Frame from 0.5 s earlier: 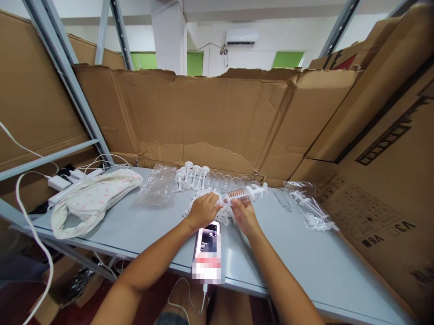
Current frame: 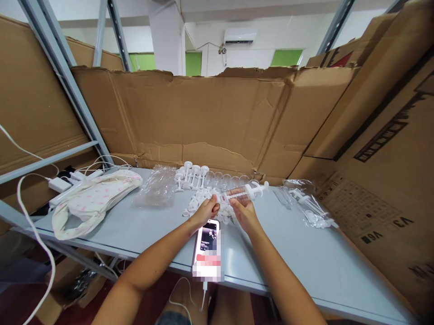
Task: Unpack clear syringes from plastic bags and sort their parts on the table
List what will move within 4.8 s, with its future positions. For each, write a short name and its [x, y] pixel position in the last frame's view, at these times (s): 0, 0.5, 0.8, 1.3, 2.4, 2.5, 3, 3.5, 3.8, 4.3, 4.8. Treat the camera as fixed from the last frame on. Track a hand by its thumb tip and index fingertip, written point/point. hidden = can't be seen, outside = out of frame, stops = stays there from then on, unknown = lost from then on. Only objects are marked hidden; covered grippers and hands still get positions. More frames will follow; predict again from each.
clear syringe barrel: [237, 194] [236, 194] [235, 194] [236, 195] [235, 195] [236, 194] [237, 193] [234, 189] [223, 198] [215, 206] [218, 204]
white syringe plunger with cap: [257, 190] [255, 189] [254, 189] [255, 193] [256, 194] [257, 194] [256, 192] [236, 175] [222, 179] [211, 191] [208, 188]
white syringe nozzle: [219, 199] [219, 198] [216, 199] [215, 198] [211, 190] [203, 190] hidden hidden hidden hidden hidden
left hand: [216, 194]/[214, 210] [219, 199]/[220, 206] [222, 204]/[219, 198] [223, 200]/[217, 195] [212, 193]/[213, 189] [203, 193]/[207, 186] [185, 203]/[190, 198] [186, 200]/[191, 193] [208, 192]/[211, 184] [217, 195]/[217, 190] [205, 183]/[209, 180]
right hand: [230, 199]/[230, 192] [230, 198]/[230, 194] [230, 198]/[230, 194] [229, 198]/[229, 193] [228, 200]/[231, 191] [229, 199]/[232, 191] [229, 198]/[231, 191] [229, 198]/[230, 192] [226, 203]/[220, 199] [217, 212]/[212, 206] [217, 210]/[214, 201]

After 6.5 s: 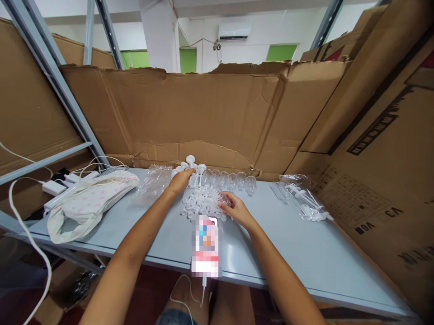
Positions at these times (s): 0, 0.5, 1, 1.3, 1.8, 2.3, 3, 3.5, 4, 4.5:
clear syringe barrel: [224, 199] [223, 198] [229, 196] [252, 183] [265, 185] [267, 187] [261, 184] stops
clear plastic bag: [302, 196] [302, 196] [302, 196] [302, 196] [302, 196] [302, 196] [298, 189] [300, 193] [298, 192] [302, 178]
clear syringe with white plunger: [304, 198] [304, 198] [304, 198] [304, 198] [304, 198] [304, 198] [304, 198] [302, 196] [301, 196] [302, 181]
bunch of small white nozzles: [310, 212] [310, 212] [310, 212] [310, 212] [310, 212] [310, 212] hidden hidden hidden [315, 192]
right hand: [218, 204]/[218, 196] [219, 203]/[219, 196] [222, 198]/[223, 191] [250, 182]/[249, 182] [262, 187]/[265, 190] [264, 187]/[268, 183] [291, 196]/[308, 192] [295, 206]/[317, 201] [301, 203]/[319, 205] [312, 193]/[316, 189]

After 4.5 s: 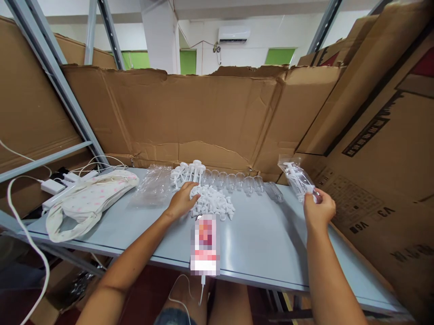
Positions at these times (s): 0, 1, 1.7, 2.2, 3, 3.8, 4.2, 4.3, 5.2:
clear plastic bag: [298, 179] [226, 184] [223, 189] [221, 189] [224, 188] [227, 190] [229, 196] [230, 197] [225, 183]
clear syringe with white plunger: [298, 180] [219, 182] [218, 190] [220, 193] [222, 191] [223, 192] [223, 194] [223, 197] [173, 188]
bunch of small white nozzles: [311, 192] [247, 189] [247, 195] [249, 197] [251, 198] [255, 198] [253, 197] [252, 199] [256, 197]
left hand: [199, 195]/[200, 184] [205, 182]/[201, 167] [200, 184]/[198, 184] [192, 176]/[191, 176] [197, 184]/[196, 188] [198, 183]/[202, 179] [207, 199]/[211, 192] [208, 206]/[214, 195] [164, 200]/[164, 192]
right hand: [308, 193]/[313, 189] [245, 193]/[253, 174] [248, 187]/[248, 189] [248, 188]/[248, 191] [250, 189]/[250, 190] [255, 188]/[253, 186] [255, 189]/[250, 188] [254, 190]/[248, 189] [258, 187]/[253, 186]

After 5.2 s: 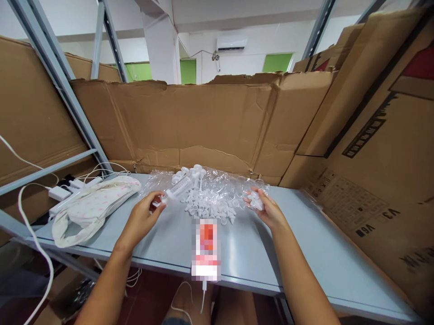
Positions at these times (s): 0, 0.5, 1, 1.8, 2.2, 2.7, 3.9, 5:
clear plastic bag: [224, 187] [234, 187] [235, 186] [235, 186] [234, 187] [231, 190] [236, 186] [246, 181]
clear syringe with white plunger: [174, 192] [167, 213] [173, 211] stops
bunch of small white nozzles: [255, 200] [256, 200] [256, 200] [257, 200] [255, 200] [253, 202] [257, 192] [274, 190]
left hand: [165, 205]/[165, 196] [161, 221]/[160, 215] [170, 220]/[168, 213] [197, 200]/[197, 187] [211, 186]/[206, 174] [208, 189]/[205, 189] [206, 188]/[201, 190] [214, 206]/[219, 199]
right hand: [258, 190]/[253, 189] [259, 190]/[255, 190] [260, 190]/[256, 190] [260, 190]/[255, 189] [260, 190]/[255, 189] [258, 192]/[252, 189] [247, 194]/[245, 182] [259, 190]/[256, 178]

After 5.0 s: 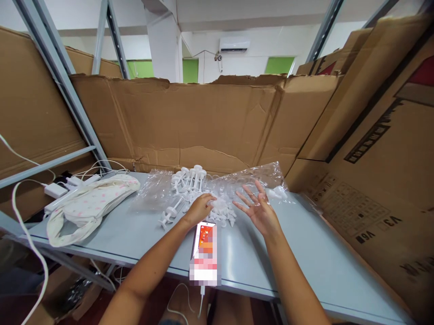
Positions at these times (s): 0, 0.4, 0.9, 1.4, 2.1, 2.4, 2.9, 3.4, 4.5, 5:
clear plastic bag: [248, 183] [260, 185] [257, 185] [249, 183] [243, 174] [243, 171] [245, 169] [242, 168] [240, 187] [256, 177]
bunch of small white nozzles: [275, 193] [296, 196] [289, 195] [273, 193] [257, 175] [255, 172] [257, 173] [214, 197] hidden hidden
left hand: [213, 207]/[219, 201] [215, 208]/[217, 201] [210, 191]/[214, 186] [213, 196]/[215, 197] [208, 192]/[207, 193] [207, 192]/[207, 193] [208, 194]/[208, 194] [207, 194]/[206, 193] [211, 195]/[211, 190] [210, 207]/[212, 202]
right hand: [261, 193]/[258, 180] [280, 191]/[277, 181] [275, 192]/[271, 180] [261, 193]/[253, 181] [246, 181]/[248, 169] [248, 176]/[249, 166] [260, 174]/[262, 161] [244, 178]/[248, 167] [237, 194]/[238, 185] [243, 189]/[247, 181]

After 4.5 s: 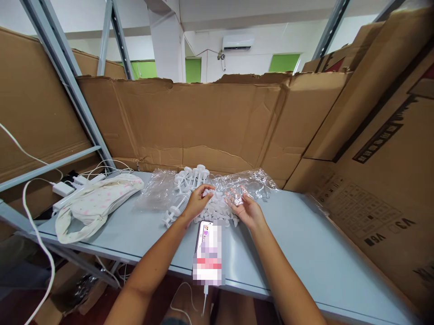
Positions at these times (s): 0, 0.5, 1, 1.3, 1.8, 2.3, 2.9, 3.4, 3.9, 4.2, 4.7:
clear plastic bag: [244, 187] [260, 176] [269, 174] [273, 174] [271, 174] [271, 174] [222, 213] [219, 238] [217, 237] [211, 237] [217, 213]
left hand: [214, 194]/[214, 190] [214, 206]/[215, 202] [216, 207]/[221, 203] [215, 238]/[218, 236] [229, 227]/[230, 225] [227, 206]/[228, 204] [199, 178]/[201, 182] [211, 190]/[211, 195] [207, 187]/[209, 191] [204, 186]/[207, 187] [208, 189]/[207, 192]
right hand: [241, 194]/[241, 185] [247, 189]/[251, 180] [252, 188]/[256, 179] [254, 188]/[258, 179] [255, 188]/[259, 179] [261, 187]/[260, 178] [230, 211]/[216, 214] [238, 193]/[234, 197] [238, 194]/[235, 193] [235, 195]/[233, 194] [233, 197]/[230, 199]

